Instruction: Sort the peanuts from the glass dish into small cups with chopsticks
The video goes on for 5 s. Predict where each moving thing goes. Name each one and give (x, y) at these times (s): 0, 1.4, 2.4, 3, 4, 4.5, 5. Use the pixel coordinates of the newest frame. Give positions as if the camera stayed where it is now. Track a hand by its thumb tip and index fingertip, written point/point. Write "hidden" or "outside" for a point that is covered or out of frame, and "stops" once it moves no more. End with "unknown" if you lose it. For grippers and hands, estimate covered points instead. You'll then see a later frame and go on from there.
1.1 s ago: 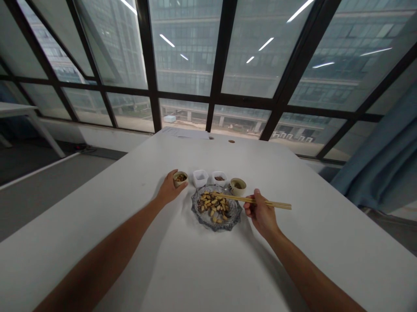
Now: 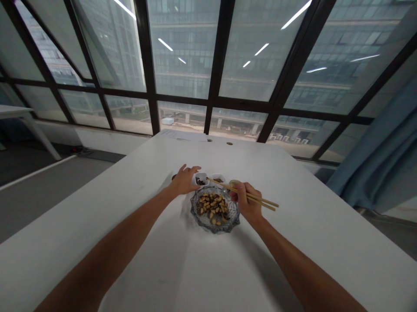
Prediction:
pair of wooden chopsticks: (244, 194) (257, 199) (252, 193) (249, 201) (280, 193) (283, 195) (289, 193)
left hand: (200, 187)/(201, 170) (185, 184)/(177, 173) (185, 184)/(177, 173) (185, 187)/(178, 173) (231, 189)/(230, 172) (234, 196)/(236, 177) (231, 190)/(232, 176)
right hand: (240, 183)/(233, 191) (236, 194)/(241, 205) (252, 182)/(250, 193) (251, 190)/(248, 200) (283, 182)/(279, 191) (282, 183)/(274, 194) (288, 179)/(275, 190)

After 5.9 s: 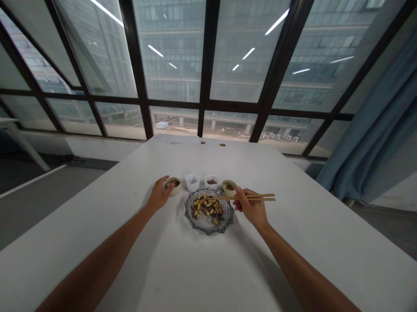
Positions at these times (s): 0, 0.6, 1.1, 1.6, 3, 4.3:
pair of wooden chopsticks: (245, 198) (240, 200) (239, 223) (248, 204) (247, 196) (253, 201)
left hand: (173, 183)/(169, 177) (176, 190)/(169, 178) (176, 190)/(170, 179) (177, 194)/(170, 178) (211, 185)/(210, 171) (174, 185)/(169, 178)
right hand: (237, 187)/(237, 199) (244, 188)/(242, 199) (228, 215)/(232, 222) (244, 192)/(239, 203) (243, 185)/(238, 191) (239, 192)/(243, 205)

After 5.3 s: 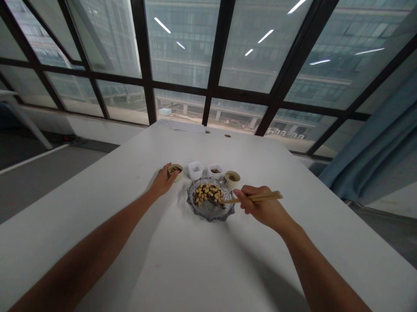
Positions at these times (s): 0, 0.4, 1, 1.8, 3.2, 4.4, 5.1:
pair of wooden chopsticks: (251, 198) (250, 197) (254, 187) (244, 193) (257, 187) (249, 191) (246, 197)
left hand: (176, 172)/(172, 164) (176, 172)/(172, 164) (180, 176)/(172, 164) (181, 182)/(176, 166) (196, 175)/(200, 161) (179, 175)/(173, 164) (179, 175)/(173, 164)
right hand: (233, 191)/(243, 206) (234, 189)/(242, 204) (256, 174)/(249, 186) (249, 181)/(242, 191) (265, 176)/(252, 184) (233, 186)/(233, 194) (229, 193)/(236, 205)

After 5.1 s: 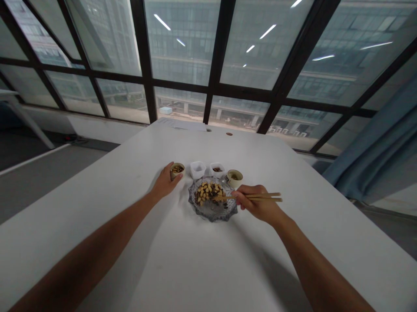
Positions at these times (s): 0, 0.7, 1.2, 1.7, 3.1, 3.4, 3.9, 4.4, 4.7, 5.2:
pair of wooden chopsticks: (250, 197) (255, 183) (246, 194) (234, 172) (240, 176) (250, 194) (251, 194) (251, 193) (247, 194) (256, 202)
left hand: (180, 175)/(174, 163) (182, 178)/(174, 163) (185, 183)/(180, 165) (184, 180)/(177, 163) (197, 175)/(198, 161) (192, 175)/(191, 162) (182, 174)/(176, 161) (182, 178)/(171, 163) (182, 180)/(174, 164) (182, 182)/(175, 165)
right hand: (231, 192)/(239, 205) (257, 168)/(249, 183) (241, 182)/(235, 194) (228, 163)/(224, 173) (232, 166)/(229, 180) (233, 188)/(241, 203) (234, 189)/(239, 202) (255, 181)/(245, 191) (253, 183)/(244, 192) (250, 190)/(240, 198)

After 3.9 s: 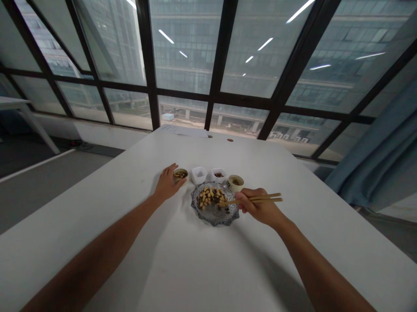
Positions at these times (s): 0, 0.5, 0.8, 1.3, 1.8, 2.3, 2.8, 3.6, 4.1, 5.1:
pair of wooden chopsticks: (253, 199) (253, 198) (249, 199) (258, 207) (240, 226) (248, 198) (230, 178) (236, 198) (249, 191) (257, 197)
left hand: (185, 179)/(179, 166) (184, 184)/(174, 168) (184, 185)/(177, 170) (185, 187)/(178, 170) stops
right hand: (236, 194)/(241, 207) (257, 187)/(247, 197) (254, 188)/(245, 197) (252, 195)/(242, 203) (230, 223)/(226, 219) (242, 187)/(234, 192) (223, 171)/(220, 181) (222, 193)/(229, 205) (249, 177)/(246, 189) (262, 187)/(253, 196)

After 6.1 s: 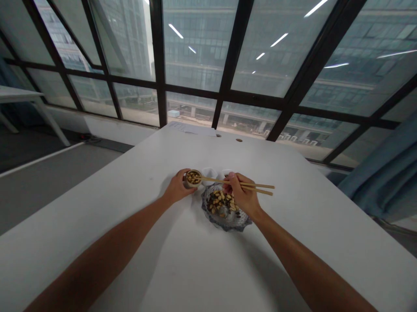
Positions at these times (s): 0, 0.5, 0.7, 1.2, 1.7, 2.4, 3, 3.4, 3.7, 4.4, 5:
pair of wooden chopsticks: (238, 184) (263, 206) (263, 204) (248, 204) (247, 203) (266, 193) (274, 193) (256, 201) (236, 187) (247, 205) (248, 211)
left hand: (196, 189)/(191, 171) (196, 188)/(189, 171) (195, 188)/(189, 171) (196, 188)/(190, 172) (196, 189)/(190, 172) (192, 183)/(184, 170) (207, 177)/(207, 164) (207, 181)/(209, 165) (208, 182)/(210, 166) (196, 181)/(194, 172) (193, 179)/(188, 167)
right hand: (231, 173)/(225, 184) (246, 200)/(251, 213) (246, 195)/(246, 208) (235, 196)/(237, 210) (235, 193)/(236, 207) (271, 182)/(263, 192) (278, 183)/(265, 190) (248, 189)/(242, 198) (227, 181)/(226, 189) (236, 198)/(238, 211) (238, 202)/(238, 214)

